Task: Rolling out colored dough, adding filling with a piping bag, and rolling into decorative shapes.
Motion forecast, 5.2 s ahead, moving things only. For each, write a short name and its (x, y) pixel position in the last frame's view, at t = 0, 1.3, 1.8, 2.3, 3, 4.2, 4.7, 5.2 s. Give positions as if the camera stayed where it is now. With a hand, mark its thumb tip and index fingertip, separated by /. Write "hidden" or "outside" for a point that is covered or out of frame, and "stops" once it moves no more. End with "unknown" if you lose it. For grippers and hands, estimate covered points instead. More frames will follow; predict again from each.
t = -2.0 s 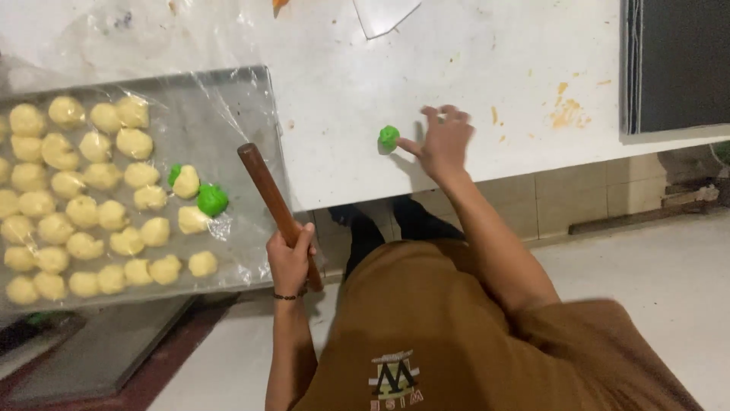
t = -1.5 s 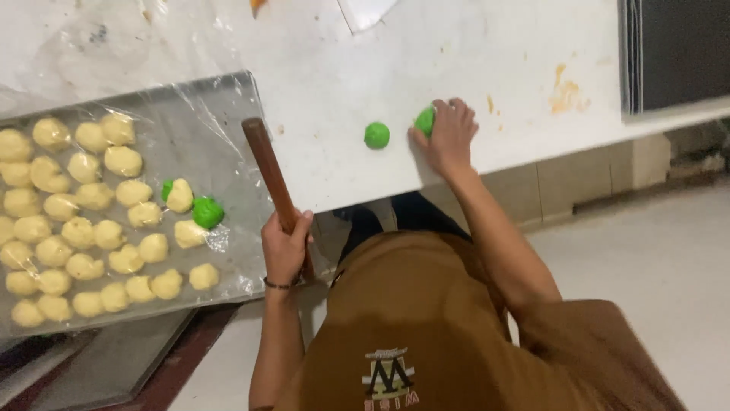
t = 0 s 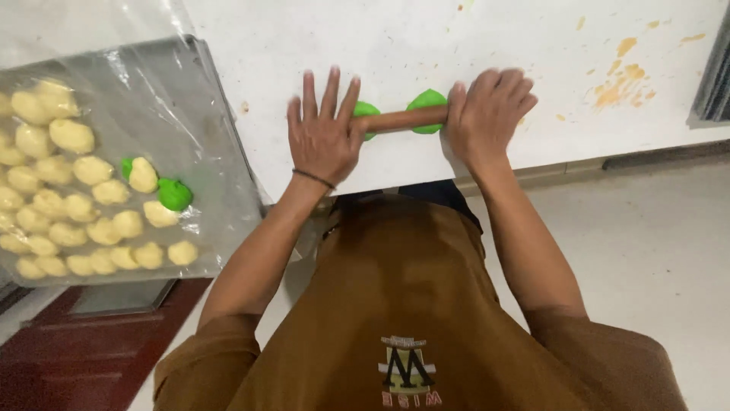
wooden rolling pin: (404, 120) (399, 50) (401, 96) (398, 75) (408, 141) (394, 41) (402, 101) (401, 102)
green dough piece: (365, 120) (360, 81) (358, 94) (360, 110) (359, 100) (360, 97) (359, 105) (359, 97)
green dough piece: (427, 112) (430, 76) (425, 89) (428, 104) (429, 93) (427, 90) (428, 100) (428, 92)
left hand: (365, 119)/(356, 78) (339, 47)/(315, 33) (345, 77)/(325, 71) (340, 41)/(328, 48) (360, 138)/(340, 108) (324, 31)/(318, 46) (343, 77)/(321, 76) unknown
right hand: (464, 84)/(480, 95) (459, 28)/(482, 27) (456, 57)/(481, 53) unknown

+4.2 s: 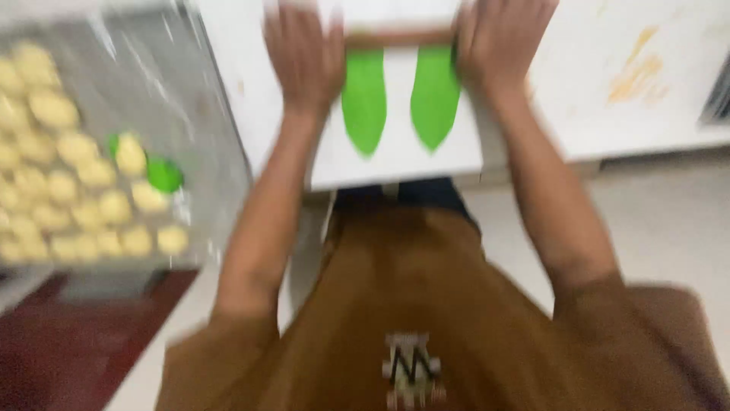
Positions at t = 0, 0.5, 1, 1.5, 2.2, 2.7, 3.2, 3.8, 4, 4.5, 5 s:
wooden rolling pin: (401, 39) (406, 101) (405, 103) (405, 104) (400, 101) (365, 50) outside outside stops
green dough piece: (364, 96) (363, 103) (363, 96) (362, 88) (360, 100) (360, 91) (360, 91) (358, 117) (356, 134) (336, 118) (349, 103)
left hand: (329, 24)/(322, 39) (347, 74)/(323, 71) unknown

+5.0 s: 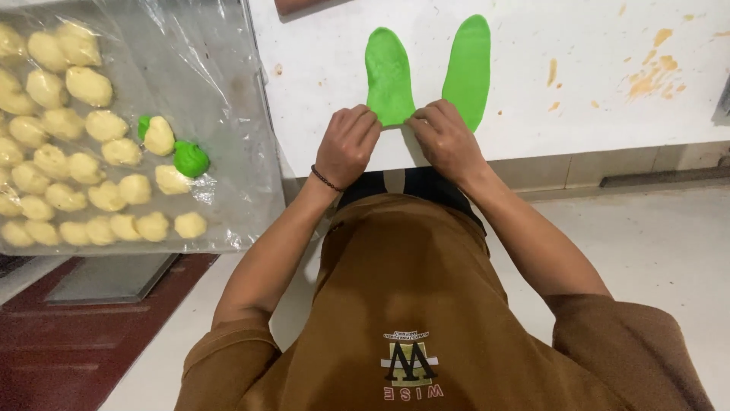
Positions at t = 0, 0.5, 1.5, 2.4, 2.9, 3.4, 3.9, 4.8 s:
green dough piece: (468, 73) (468, 73) (468, 73) (482, 107) (473, 46) (455, 75) (453, 82) (451, 86)
left hand: (382, 125)/(381, 127) (383, 155)/(378, 137) (378, 161)/(383, 147) (466, 105)/(471, 99) (456, 76)/(464, 68) (444, 122)/(446, 124) (451, 157)/(449, 134) (439, 166)/(445, 140)
right hand: (413, 121)/(411, 125) (411, 155)/(407, 138) (403, 177)/(398, 155) (500, 109)/(489, 91) (497, 62)/(489, 60) (470, 119)/(470, 122) (455, 160)/(464, 130) (462, 176)/(464, 142)

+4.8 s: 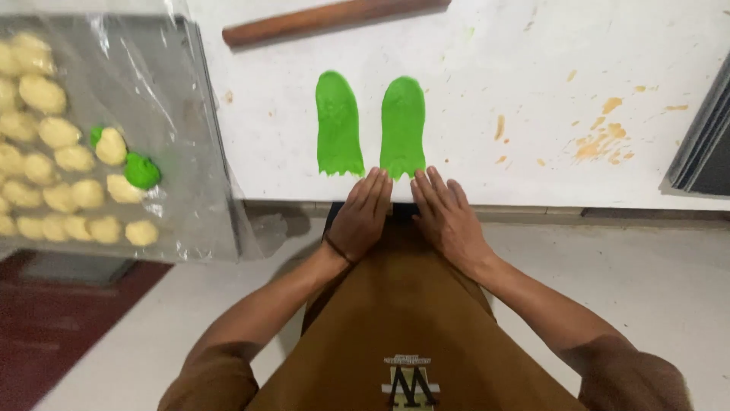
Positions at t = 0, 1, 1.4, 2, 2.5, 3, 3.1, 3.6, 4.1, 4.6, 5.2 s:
green dough piece: (403, 128) (386, 149) stops
piping bag with orange filling: hidden outside outside outside outside (403, 233) (411, 251) (425, 177) (444, 161) (451, 164) (382, 141)
left hand: (385, 205)/(392, 181) (356, 224)/(360, 209) (181, 128)/(180, 111) outside outside (425, 343)/(414, 323) (403, 382)/(407, 385) (442, 273)/(425, 264) (464, 241)/(440, 233) (465, 248)/(442, 234) (378, 219)/(370, 215)
right hand: (409, 216)/(411, 185) (403, 144)/(401, 126) (400, 217)/(412, 197) (433, 184)/(434, 166) (281, 94)/outside (345, 188)/(384, 177) (369, 182)/(396, 179) (401, 131)/(401, 142) (440, 112)/(416, 129) (451, 114)/(427, 134) (359, 93)/(341, 115)

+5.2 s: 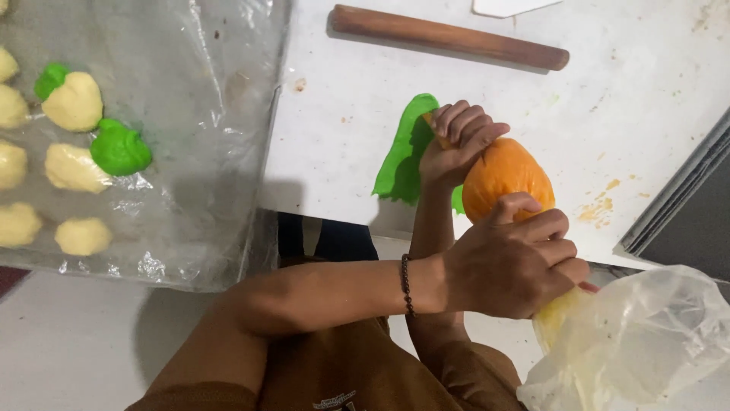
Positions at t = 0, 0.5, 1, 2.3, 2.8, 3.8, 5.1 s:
green dough piece: (459, 199) (459, 199) (459, 199) (459, 199) (471, 180) (470, 186) (462, 190)
piping bag with orange filling: (508, 183) (503, 189) (515, 204) outside outside outside hidden
left hand: (601, 282)/(558, 270) (589, 287)/(550, 275) (586, 303)/(556, 300) outside (459, 134)/(469, 139) (466, 165)/(461, 168) (451, 181)/(453, 177)
right hand: (503, 132)/(459, 143) (494, 132)/(455, 148) (509, 146)/(475, 164) outside (496, 152)/(480, 142) (478, 167)/(474, 163) (461, 186)/(465, 176)

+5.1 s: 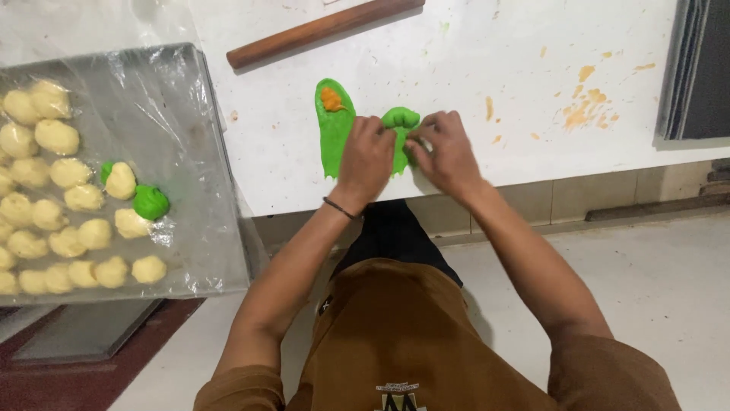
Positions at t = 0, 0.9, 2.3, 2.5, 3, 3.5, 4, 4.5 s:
green dough piece: (334, 128) (334, 128) (340, 138) (341, 139) stops
green dough piece: (400, 139) (395, 133) (388, 123) stops
left hand: (390, 136)/(393, 132) (387, 155)/(393, 131) (328, 127)/(327, 130) (319, 134)/(323, 133) (317, 127)/(317, 125) (333, 137)/(328, 116) (332, 120)/(329, 114) (331, 119)/(328, 119)
right hand: (407, 138)/(411, 129) (418, 154)/(416, 133) (356, 124)/(353, 124) (372, 129)/(362, 126) (364, 121)/(368, 121) (354, 133)/(353, 111) (351, 112)/(353, 110) (353, 117)/(358, 120)

